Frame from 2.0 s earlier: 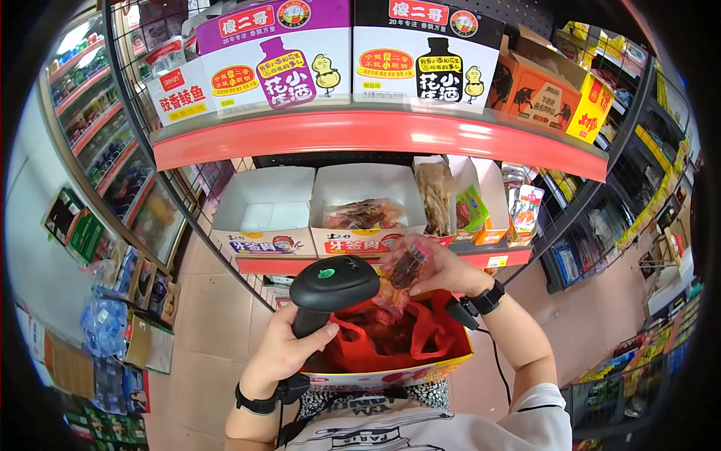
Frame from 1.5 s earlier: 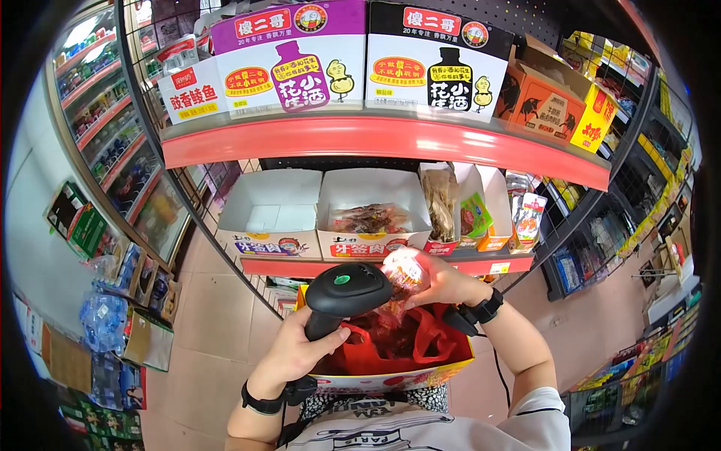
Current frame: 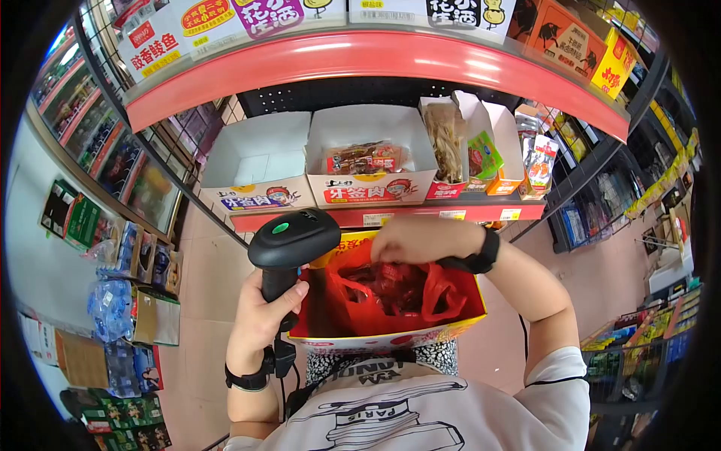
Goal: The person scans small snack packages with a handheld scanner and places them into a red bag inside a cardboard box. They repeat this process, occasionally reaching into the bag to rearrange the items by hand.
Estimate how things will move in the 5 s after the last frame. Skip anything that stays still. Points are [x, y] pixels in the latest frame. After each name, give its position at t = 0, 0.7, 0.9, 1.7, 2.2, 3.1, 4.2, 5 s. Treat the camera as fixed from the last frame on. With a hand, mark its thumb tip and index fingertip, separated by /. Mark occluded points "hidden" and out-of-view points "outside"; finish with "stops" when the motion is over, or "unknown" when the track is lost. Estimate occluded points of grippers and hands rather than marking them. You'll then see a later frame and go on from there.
black handheld barcode scanner: [292, 242] [295, 242] [306, 242] [323, 259] [328, 263] [339, 271] [341, 268] [314, 267]
clear meat snack packet: hidden [399, 272] [415, 224] [433, 226] [434, 231] [452, 240] [449, 241] [424, 156]
left hand: [305, 287]/[298, 272] [308, 287]/[303, 271] [316, 288]/[312, 270] [320, 303]/[317, 289] [323, 310]/[322, 291] [318, 314]/[323, 290] [318, 314]/[327, 288] [308, 311]/[308, 285]
right hand: [388, 259]/[376, 258] [414, 255]/[413, 253] [460, 215]/[461, 214] [481, 217]/[489, 213] [484, 220]/[491, 215] [505, 219]/[508, 222] [499, 220]/[499, 224] [481, 161]/[487, 156]

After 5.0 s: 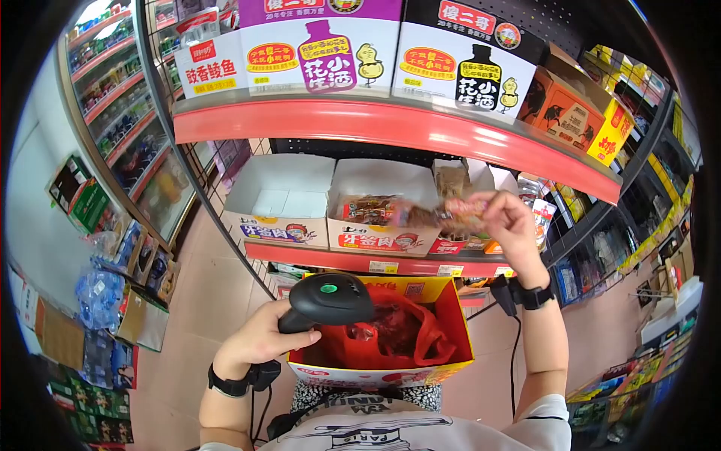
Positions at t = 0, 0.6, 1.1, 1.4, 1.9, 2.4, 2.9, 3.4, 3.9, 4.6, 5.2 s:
black handheld barcode scanner: [329, 300] [319, 298] [322, 296] [330, 298] [330, 296] [322, 288] [334, 288] [335, 279] stops
clear meat snack packet: [434, 215] [378, 205] [384, 208] stops
clear meat snack packet: hidden hidden hidden hidden [372, 318] [431, 266] [438, 248] [423, 232] [414, 241] stops
left hand: [318, 338]/[320, 315] [314, 336]/[313, 323] [318, 335]/[312, 323] [324, 334]/[319, 323] [325, 333]/[319, 323] [321, 326]/[314, 318] [330, 327]/[324, 317] stops
right hand: [482, 224]/[488, 220] [370, 222]/[367, 215] [390, 340]/[376, 329] [377, 335]/[372, 322] [388, 311]/[392, 309] [454, 235]/[447, 236] [452, 233]/[455, 235] [456, 231]/[456, 224] [446, 237]/[449, 233] stops

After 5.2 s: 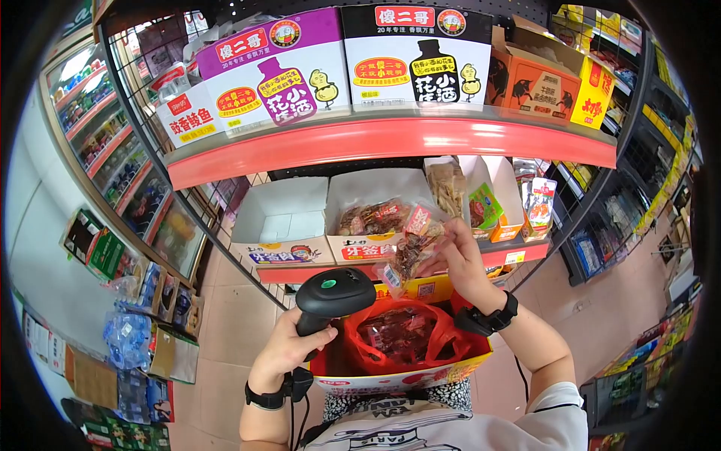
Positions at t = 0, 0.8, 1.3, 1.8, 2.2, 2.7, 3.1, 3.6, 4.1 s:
black handheld barcode scanner: [333, 295] [318, 305] [311, 303] [321, 303] [326, 302] [317, 291] [329, 288] [354, 284] [355, 284]
clear meat snack packet: [410, 247] [375, 178] [379, 215] stops
clear meat snack packet: hidden hidden hidden hidden hidden [404, 295] [428, 253] stops
left hand: [336, 333]/[331, 325] [320, 340]/[316, 335] [317, 338]/[311, 331] [325, 338]/[320, 329] [329, 336]/[324, 327] [320, 329]/[314, 321] [330, 328]/[326, 312] [343, 324]/[343, 306] [345, 329]/[346, 307]
right hand: [440, 239]/[441, 236] [387, 180]/[388, 176] [391, 290]/[384, 296] [387, 331]/[384, 330] [387, 333]/[385, 333] [412, 292]/[413, 288] [440, 245]/[440, 243] [439, 242]/[439, 238] [434, 245]/[436, 241]

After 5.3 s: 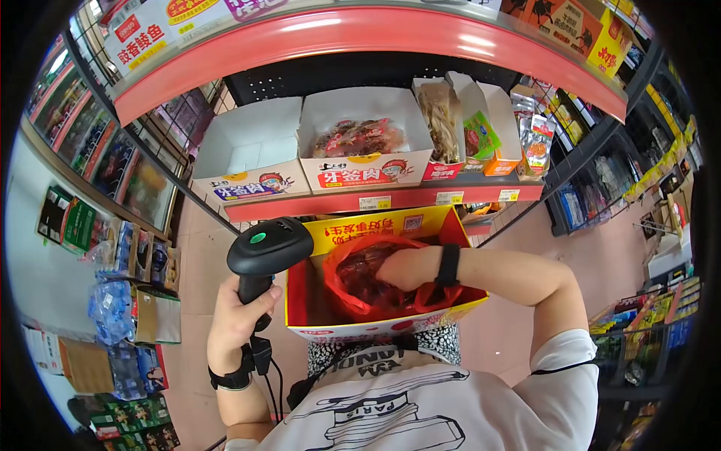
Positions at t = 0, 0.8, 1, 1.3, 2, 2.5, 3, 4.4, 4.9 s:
black handheld barcode scanner: [268, 248] [286, 238] [290, 235] [292, 234] [292, 219] [326, 207] [325, 209] [331, 212] [308, 215]
clear meat snack packet: hidden [401, 203] [416, 184] [416, 190] [436, 133] [432, 125] [426, 125] [424, 134] [428, 133]
left hand: [278, 291]/[271, 280] [294, 282]/[286, 270] [298, 281]/[291, 269] [300, 281]/[293, 265] [300, 273]/[294, 255] [329, 265]/[322, 233] [329, 268]/[322, 236] [334, 272]/[328, 244] [314, 271]/[308, 245]
right hand: [398, 285]/[392, 283] [426, 182]/[432, 183] [448, 160]/[454, 165] [450, 161]/[456, 168] [462, 178]/[462, 165] [436, 185]/[435, 169] [427, 190]/[425, 171] [422, 199]/[423, 184] [427, 192]/[425, 175]

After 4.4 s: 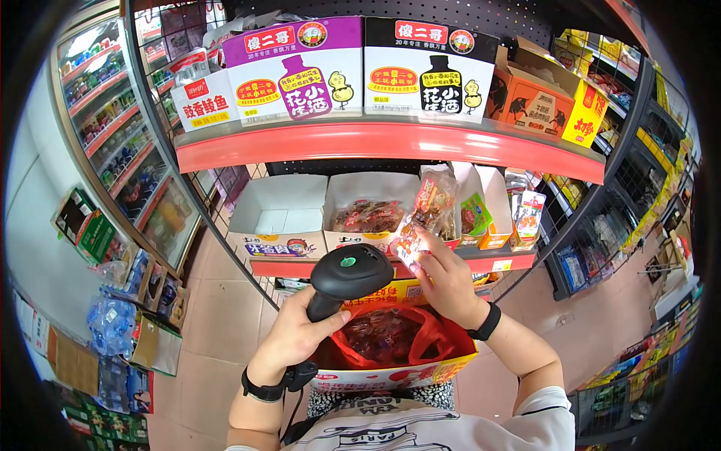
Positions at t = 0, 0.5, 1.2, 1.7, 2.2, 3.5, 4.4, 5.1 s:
black handheld barcode scanner: [349, 274] [331, 274] [310, 274] [303, 283] [307, 285] [319, 277] [344, 263] [358, 267]
clear meat snack packet: [425, 216] [428, 215] [388, 216] [381, 214] stops
clear meat snack packet: hidden hidden hidden hidden hidden [434, 254] [453, 216] [451, 217]
left hand: [348, 318]/[345, 298] [333, 316]/[329, 297] [315, 314]/[309, 300] [309, 319]/[304, 310] [313, 321]/[307, 312] [321, 316]/[317, 303] [345, 307]/[340, 292] [357, 311]/[352, 298]
right hand: [419, 268]/[420, 257] [423, 263]/[423, 250] [413, 218]/[406, 206] [389, 337]/[380, 330] [365, 326]/[362, 324] [438, 248]/[432, 250] [466, 233]/[455, 209] [460, 238]/[448, 219]

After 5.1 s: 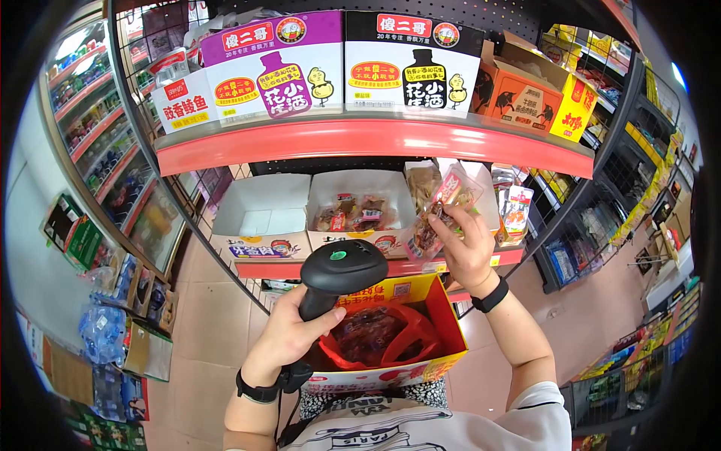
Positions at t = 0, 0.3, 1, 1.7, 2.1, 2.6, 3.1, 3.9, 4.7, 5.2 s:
black handheld barcode scanner: [341, 268] [346, 273] [295, 270] [271, 281] [278, 287] [285, 288] [288, 283] [333, 271] [331, 274] [325, 272]
clear meat snack packet: [437, 214] [435, 219] [405, 210] [349, 210] stops
clear meat snack packet: hidden hidden hidden hidden hidden hidden [404, 265] [409, 221] stops
left hand: [342, 313]/[337, 300] [346, 317]/[340, 303] [305, 315]/[301, 298] [282, 321]/[278, 306] [287, 323]/[283, 311] [294, 326]/[291, 311] [297, 322]/[294, 305] [334, 312]/[330, 297] [333, 315]/[327, 302] [327, 314]/[322, 300]
right hand: [446, 236]/[434, 216] [443, 240]/[431, 221] [423, 214]/[420, 195] [357, 207]/[352, 199] [370, 328]/[364, 321] [363, 324]/[362, 322] [418, 268]/[420, 268] [417, 234]/[419, 226] [411, 237]/[410, 229] [412, 237]/[408, 224]

